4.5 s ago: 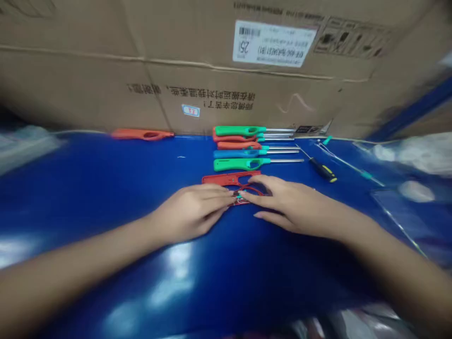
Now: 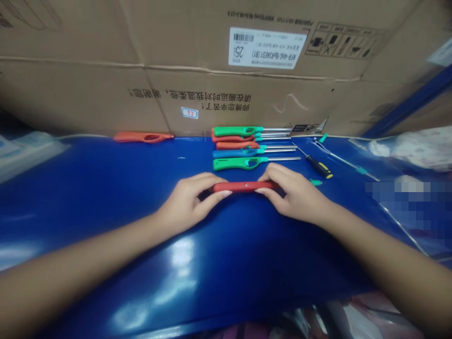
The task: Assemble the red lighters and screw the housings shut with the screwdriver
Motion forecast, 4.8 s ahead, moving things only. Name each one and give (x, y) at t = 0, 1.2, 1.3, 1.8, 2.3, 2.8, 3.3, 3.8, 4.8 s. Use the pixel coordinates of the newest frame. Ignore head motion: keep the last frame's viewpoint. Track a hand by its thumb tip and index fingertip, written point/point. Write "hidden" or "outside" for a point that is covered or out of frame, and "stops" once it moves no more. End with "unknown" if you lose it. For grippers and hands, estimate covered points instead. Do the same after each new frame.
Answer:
red lighter body with metal nozzle: (242, 186) (241, 191) (241, 191) (241, 195) (237, 198) (236, 205) (238, 192) (241, 190) (224, 177)
red lighter housing cover: (242, 186) (241, 190) (241, 190) (241, 194) (237, 197) (235, 204) (237, 191) (240, 189) (224, 176)
left hand: (229, 194)/(230, 188) (230, 201)/(234, 193) (230, 199)/(233, 193) (233, 208)/(239, 184) (233, 209)/(239, 195) (233, 215)/(241, 206) (229, 201)/(235, 195) (228, 200)/(234, 192) (227, 187)/(226, 182)
right hand: (259, 191)/(261, 189) (261, 193)/(263, 192) (260, 193)/(262, 191) (263, 193)/(261, 201) (254, 209)/(247, 196) (251, 204)/(248, 204) (262, 189)/(265, 191) (268, 188)/(269, 188) (290, 159)/(286, 147)

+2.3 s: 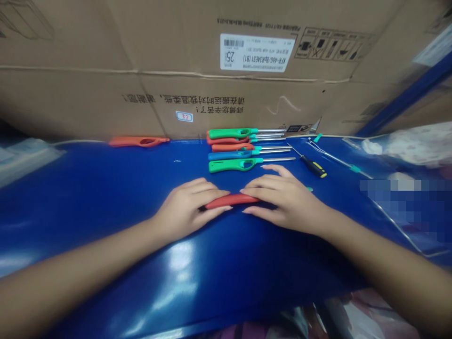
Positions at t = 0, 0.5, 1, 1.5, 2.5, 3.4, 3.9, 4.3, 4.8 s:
red lighter body with metal nozzle: (232, 200) (231, 207) (232, 194) (235, 191) (219, 180) (230, 194) (226, 198) (227, 203) (232, 200)
red lighter housing cover: (231, 199) (230, 206) (231, 193) (234, 190) (218, 179) (229, 193) (225, 197) (227, 202) (231, 199)
left hand: (228, 211)/(233, 197) (227, 217)/(235, 208) (224, 203)/(229, 197) (222, 203)/(228, 194) (221, 189)/(220, 184) (225, 206)/(229, 191) (225, 210)/(226, 200) (223, 214)/(229, 203) (225, 214)/(230, 199)
right hand: (248, 210)/(241, 197) (245, 206)/(242, 205) (256, 191)/(259, 192) (262, 189)/(263, 189) (283, 160)/(279, 148) (258, 193)/(255, 190) (256, 197)/(252, 195) (256, 201)/(254, 200) (252, 202)/(259, 202)

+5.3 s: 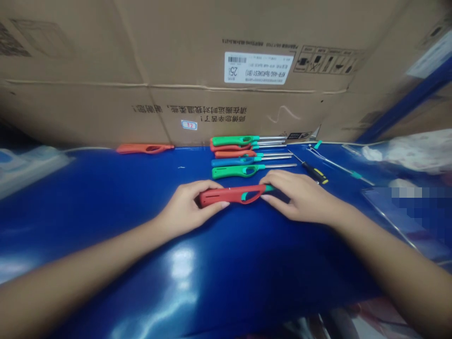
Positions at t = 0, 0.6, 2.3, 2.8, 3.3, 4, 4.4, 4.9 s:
red lighter body with metal nozzle: (234, 195) (236, 196) (242, 200) (242, 200) (240, 203) (232, 206) (237, 205) (243, 205)
red lighter housing cover: (234, 196) (235, 198) (242, 200) (242, 200) (240, 203) (231, 206) (236, 205) (243, 205)
black and yellow screwdriver: (316, 173) (316, 173) (311, 169) (329, 138) (234, 154) (191, 163) (197, 153) (278, 163)
small silver screw: hidden hidden hidden hidden hidden (166, 169) (168, 166) (232, 178)
left hand: (228, 204)/(224, 194) (230, 208)/(230, 193) (227, 210)/(232, 196) (228, 209)/(232, 197) (228, 214)/(232, 201) (226, 215)/(232, 201) (228, 216)/(231, 202) (230, 220)/(234, 202)
right hand: (264, 197)/(262, 190) (262, 196)/(265, 198) (310, 174)/(315, 173) (310, 142)/(312, 138) (222, 155)/(232, 154) (192, 166)/(195, 161) (207, 146)/(212, 149) (287, 146)/(283, 157)

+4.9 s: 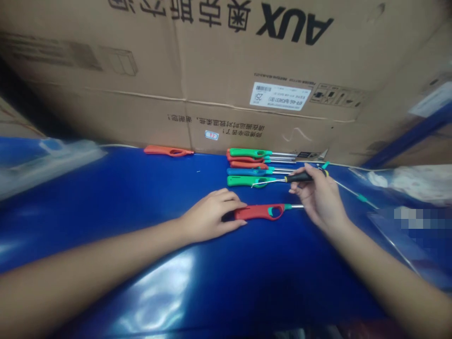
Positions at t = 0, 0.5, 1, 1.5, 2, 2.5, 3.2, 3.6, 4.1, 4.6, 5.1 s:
red lighter body with metal nozzle: (258, 212) (261, 212) (261, 212) (261, 212) (261, 212) (261, 212) (261, 212) (261, 212) (262, 212) (278, 222) (284, 218)
red lighter housing cover: (258, 212) (260, 212) (260, 212) (260, 212) (260, 212) (260, 212) (260, 212) (260, 212) (261, 212) (276, 222) (283, 218)
black and yellow screwdriver: (298, 177) (291, 190) (284, 194) (292, 193) (295, 196) (306, 205) (305, 190) (303, 192) (313, 186) (335, 173) (317, 182)
small silver screw: (252, 186) (250, 203) (246, 207) (244, 211) (245, 210) (247, 210) (250, 207) (249, 209) (258, 218) (290, 222) (288, 220)
left hand: (246, 224)/(249, 209) (244, 213)/(250, 193) (246, 215)/(251, 212) (245, 213)/(245, 214) (245, 214)/(244, 214) (247, 215)/(245, 214) (246, 211)/(246, 208) (247, 214)/(248, 213) (247, 225)/(253, 204) (261, 234)/(268, 218) (270, 234)/(274, 216)
right hand: (304, 164)/(299, 173) (291, 177)/(292, 183) (283, 181)/(282, 187) (294, 181)/(292, 190) (293, 186)/(288, 193) (296, 209)/(295, 195) (297, 192)/(302, 180) (297, 197)/(300, 183) (306, 190)/(321, 168) (320, 182)/(342, 147) (302, 195)/(320, 159)

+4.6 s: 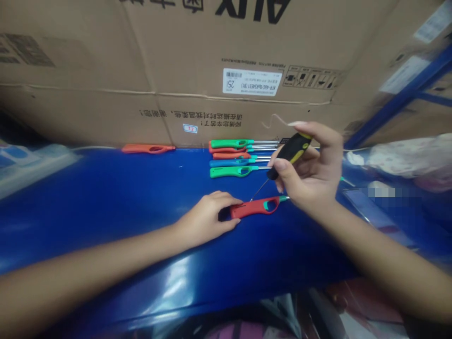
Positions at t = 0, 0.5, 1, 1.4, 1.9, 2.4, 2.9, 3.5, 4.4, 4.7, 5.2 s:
black and yellow screwdriver: (289, 154) (278, 165) (273, 172) (272, 173) (269, 172) (269, 176) (268, 172) (264, 169) (268, 176) stops
left hand: (240, 220)/(246, 205) (249, 219)/(252, 202) (248, 217)/(253, 202) stops
right hand: (276, 165)/(294, 129) (267, 179)/(279, 143) (262, 189)/(273, 155) (260, 192)/(272, 157) (259, 191)/(268, 156) (258, 192)/(265, 159) (257, 188)/(264, 153) (262, 182)/(262, 147) (267, 180)/(262, 154) (275, 178)/(262, 152) (273, 177)/(260, 157)

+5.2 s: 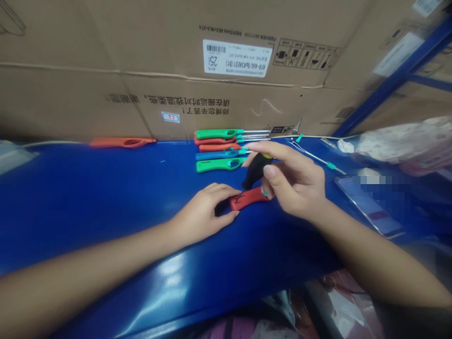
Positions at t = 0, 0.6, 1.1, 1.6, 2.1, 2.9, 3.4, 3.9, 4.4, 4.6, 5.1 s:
black and yellow screwdriver: (256, 170) (266, 176) (259, 170) (251, 177) (256, 172) (263, 174) (256, 170) (252, 175) (254, 174) (254, 176) (253, 171)
right hand: (264, 170)/(248, 146) (262, 177)/(254, 153) (270, 168)/(253, 142) (261, 181)/(243, 151) (259, 174)/(249, 150) (254, 180)/(251, 157) (262, 173)/(249, 142) (259, 180)/(247, 152) (255, 176)/(247, 152) (256, 172)/(242, 154) (257, 170)/(244, 149)

